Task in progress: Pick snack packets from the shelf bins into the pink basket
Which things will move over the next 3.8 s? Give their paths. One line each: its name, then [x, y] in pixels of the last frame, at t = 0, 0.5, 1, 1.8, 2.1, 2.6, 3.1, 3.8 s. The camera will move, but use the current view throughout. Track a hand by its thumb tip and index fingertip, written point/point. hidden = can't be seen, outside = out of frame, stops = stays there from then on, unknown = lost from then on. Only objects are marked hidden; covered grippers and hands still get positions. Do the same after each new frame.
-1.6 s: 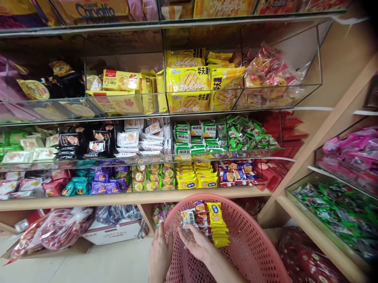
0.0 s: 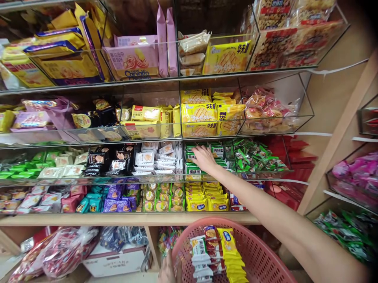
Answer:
pink plastic basket: [227, 258] [231, 264] [235, 277] [241, 282] stops
green and white snack packets: [193, 156] [194, 154] [204, 171] [200, 251] stops
right hand: [193, 157]/[191, 152] [195, 157]/[193, 151] [202, 176]/[203, 169] [202, 255]/[203, 255] [201, 251]/[202, 253] [199, 249]/[200, 253] [203, 247]/[208, 249] [200, 267]/[200, 274]

